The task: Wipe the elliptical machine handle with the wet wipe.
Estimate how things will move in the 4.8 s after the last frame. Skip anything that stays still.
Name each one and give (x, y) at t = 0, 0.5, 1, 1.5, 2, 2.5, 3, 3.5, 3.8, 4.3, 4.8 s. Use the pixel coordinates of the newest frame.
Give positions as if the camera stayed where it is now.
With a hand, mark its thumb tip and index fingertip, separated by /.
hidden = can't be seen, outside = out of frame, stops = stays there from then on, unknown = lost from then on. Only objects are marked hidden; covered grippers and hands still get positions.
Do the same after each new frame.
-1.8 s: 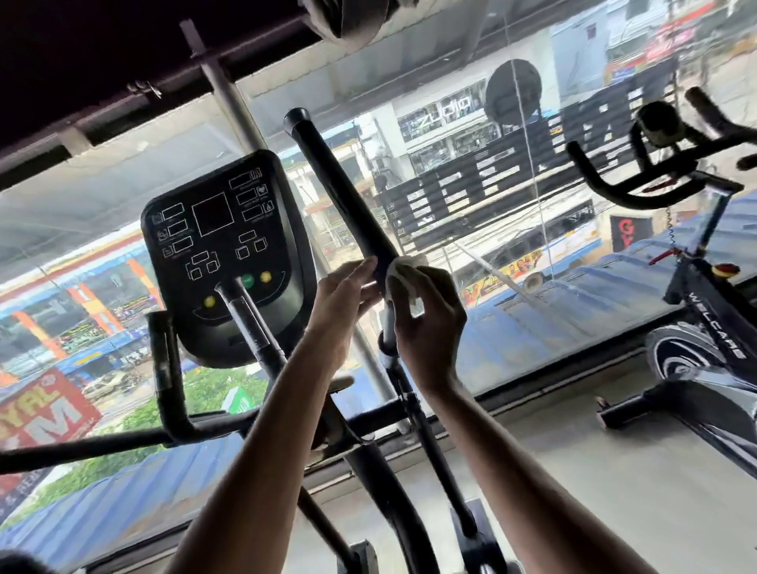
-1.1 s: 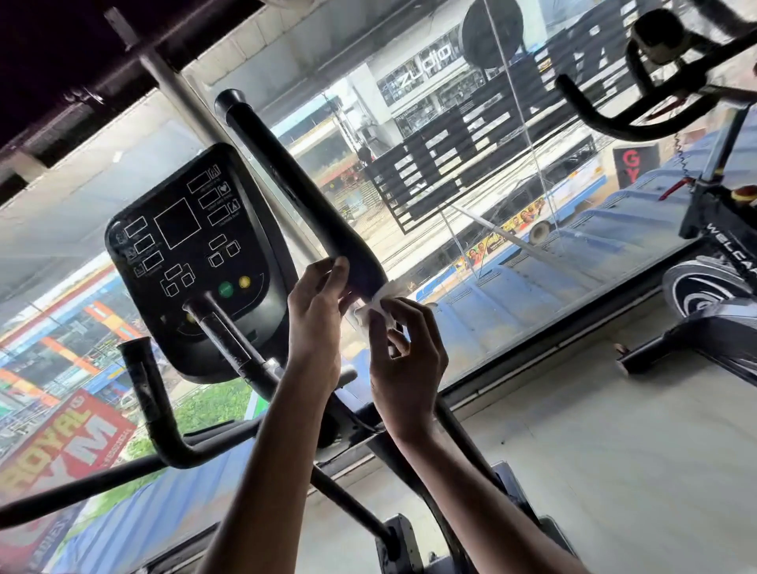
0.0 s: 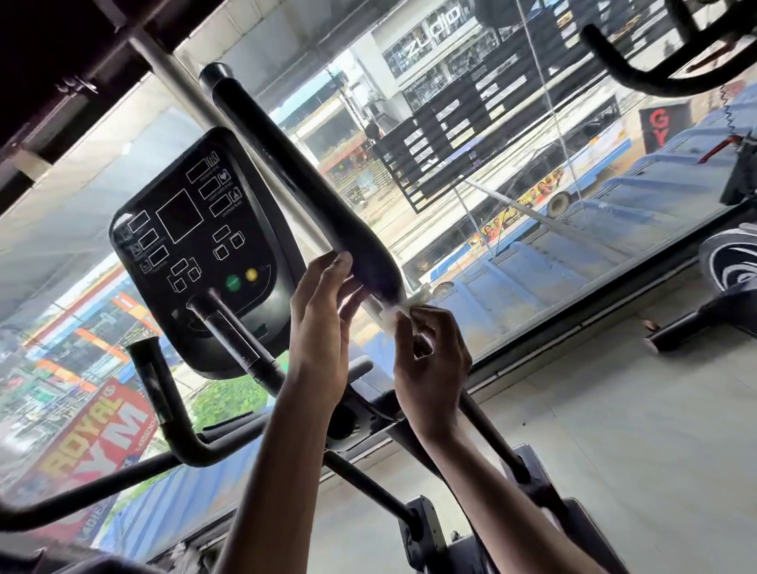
white wet wipe: (400, 311) (401, 305) (414, 305) (402, 318) (417, 320) (412, 322) (408, 325) (410, 298) (401, 279) (321, 219) (274, 169)
left hand: (348, 257)/(356, 257) (371, 260)/(362, 260) (371, 266)/(373, 262) (369, 267)/(373, 250) (371, 269)/(377, 240) (371, 264)/(373, 252) (372, 265)/(387, 248) (372, 262)/(377, 269) (343, 264)/(368, 263) (312, 265)/(364, 259) (311, 223)/(328, 216)
right hand: (403, 319)/(407, 318) (408, 308)/(403, 304) (412, 310)/(408, 301) (408, 322)/(407, 319) (413, 315)/(409, 316) (413, 325)/(409, 313) (404, 324)/(403, 321) (405, 305)/(404, 293) (402, 288)/(400, 273) (335, 232)/(320, 226) (274, 164)/(262, 171)

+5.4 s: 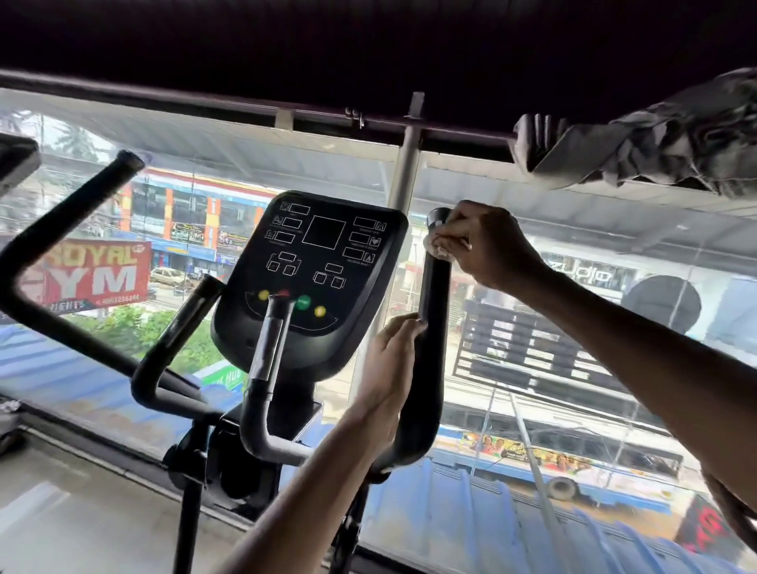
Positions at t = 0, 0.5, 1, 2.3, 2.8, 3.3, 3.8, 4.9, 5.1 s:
white wet wipe: (436, 244) (424, 231) (424, 244) (428, 241) (411, 293) (427, 246) (412, 279) (400, 341) (397, 378)
left hand: (422, 322)/(440, 322) (417, 323)/(434, 318) (414, 354)/(431, 349) (404, 390)/(424, 383) (398, 396)/(421, 407) (400, 396)/(423, 411) (390, 409)/(417, 425) (390, 442)/(409, 428) (387, 449)/(397, 431)
right hand: (441, 244)/(431, 237) (428, 227)/(424, 224) (418, 246)/(425, 248) (424, 243)/(422, 236) (416, 303)/(412, 299) (424, 244)/(424, 239) (418, 285)/(420, 286) (407, 353)/(410, 354) (405, 371)/(408, 370)

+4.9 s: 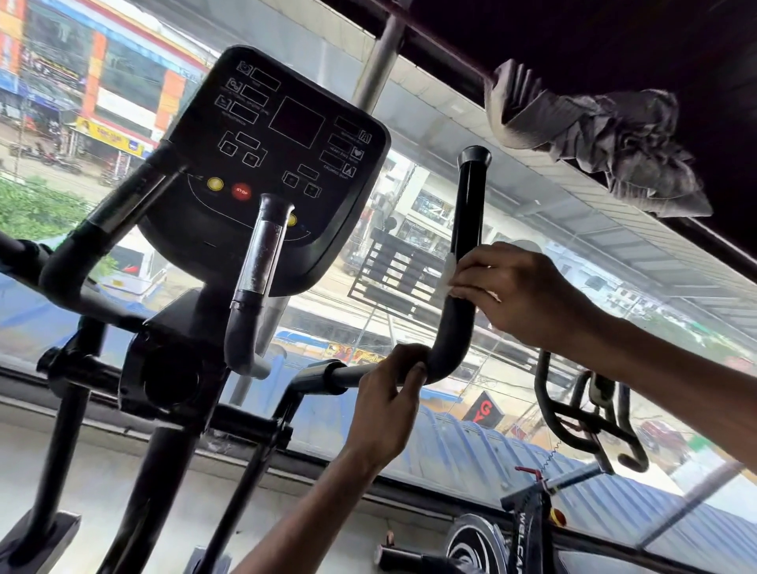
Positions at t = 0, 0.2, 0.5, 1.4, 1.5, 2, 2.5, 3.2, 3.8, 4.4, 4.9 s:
white wet wipe: (446, 279) (438, 313) (431, 323) (409, 394) (408, 396) (412, 362) (407, 362) (369, 365) (379, 362) (385, 366) (337, 371)
left hand: (419, 369)/(433, 357) (412, 374)/(415, 358) (402, 387)/(401, 360) (401, 409)/(403, 384) (405, 407)/(404, 391) (404, 377)/(406, 361) (395, 387)/(401, 360) (367, 383)/(374, 357) (373, 380)/(383, 356) (374, 383)/(385, 359) (334, 386)/(342, 370)
right hand: (454, 292)/(452, 293) (449, 308)/(450, 307) (443, 331)/(442, 334) (415, 394)/(420, 388) (417, 397)/(426, 392) (445, 399)/(451, 407) (428, 388)/(423, 374) (429, 382)/(428, 378) (424, 379)/(428, 381) stops

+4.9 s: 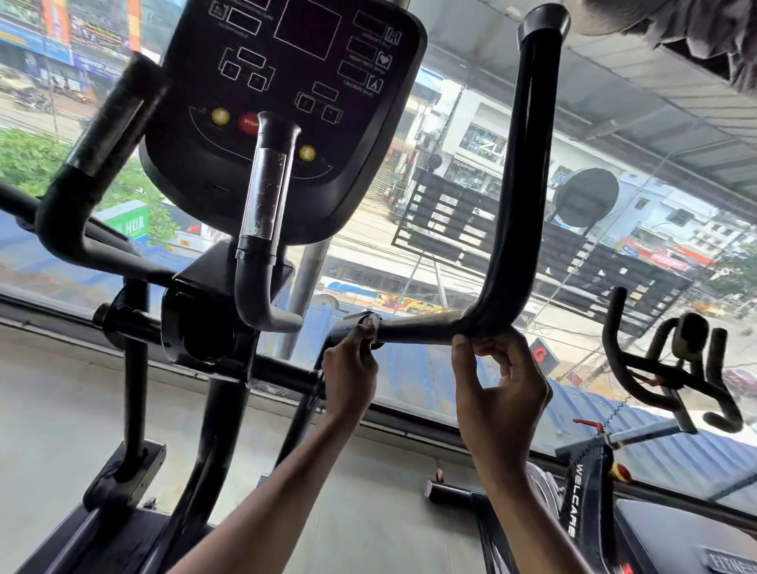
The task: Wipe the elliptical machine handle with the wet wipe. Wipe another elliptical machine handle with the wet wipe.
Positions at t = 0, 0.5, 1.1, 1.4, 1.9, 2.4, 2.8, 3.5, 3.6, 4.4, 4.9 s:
white wet wipe: (369, 324) (417, 326) (481, 305) (474, 313) (394, 321) (400, 316) (420, 315) (363, 336) (383, 373) outside hidden
left hand: (366, 340)/(375, 323) (405, 343)/(418, 321) (449, 325)/(459, 305) (450, 330)/(461, 311) (385, 336)/(391, 328) (382, 328)/(393, 306) (404, 321)/(414, 304) (368, 347)/(371, 340) (383, 370)/(387, 369) outside unknown
right hand: (465, 338)/(473, 343) (466, 338)/(473, 341) (478, 358)/(475, 322) (480, 361)/(473, 323) (471, 336)/(472, 334) (470, 335)/(471, 335) (473, 336)/(473, 333) (451, 364)/(457, 340) (431, 391)/(439, 369) outside unknown

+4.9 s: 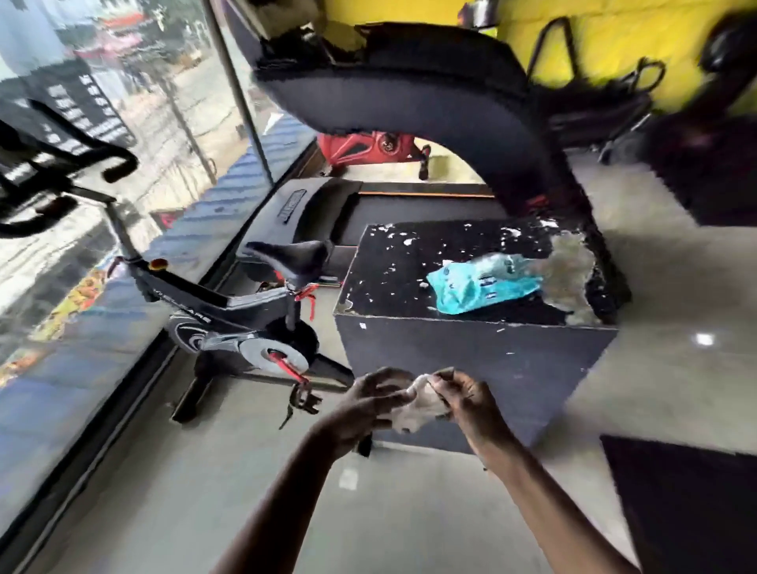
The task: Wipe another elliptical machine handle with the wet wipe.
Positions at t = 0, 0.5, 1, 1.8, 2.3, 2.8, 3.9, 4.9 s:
white wet wipe: (418, 405) (682, 459) outside hidden hidden hidden hidden hidden
left hand: (425, 400)/(424, 391) (684, 457)/(685, 441) outside unknown
right hand: (437, 383)/(435, 390) (701, 459)/(712, 454) outside unknown

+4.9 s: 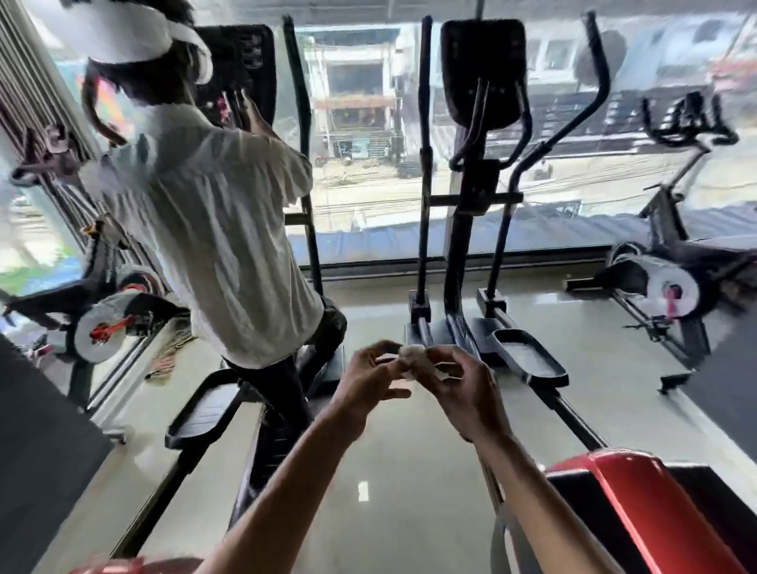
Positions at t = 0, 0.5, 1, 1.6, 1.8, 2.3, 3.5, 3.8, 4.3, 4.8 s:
white wet wipe: (412, 356) (450, 202) (439, 117) (431, 53) (430, 36) (427, 22) (422, 46) (421, 21) (421, 28) (421, 49)
left hand: (407, 364)/(409, 359) (453, 195)/(461, 200) (439, 117)/(441, 119) (429, 61)/(424, 58) (431, 56)/(426, 50) (427, 59)/(425, 50) (422, 67)/(428, 72) (422, 67)/(428, 72) (421, 70)/(427, 68) (420, 76)/(426, 67)
right hand: (413, 360)/(423, 356) (451, 199)/(455, 200) (438, 119)/(441, 115) (434, 50)/(435, 49) (434, 34)/(436, 32) (427, 24)/(426, 23) (421, 44)/(421, 42) (420, 22)/(420, 24) (417, 32)/(420, 31) (419, 52)/(420, 50)

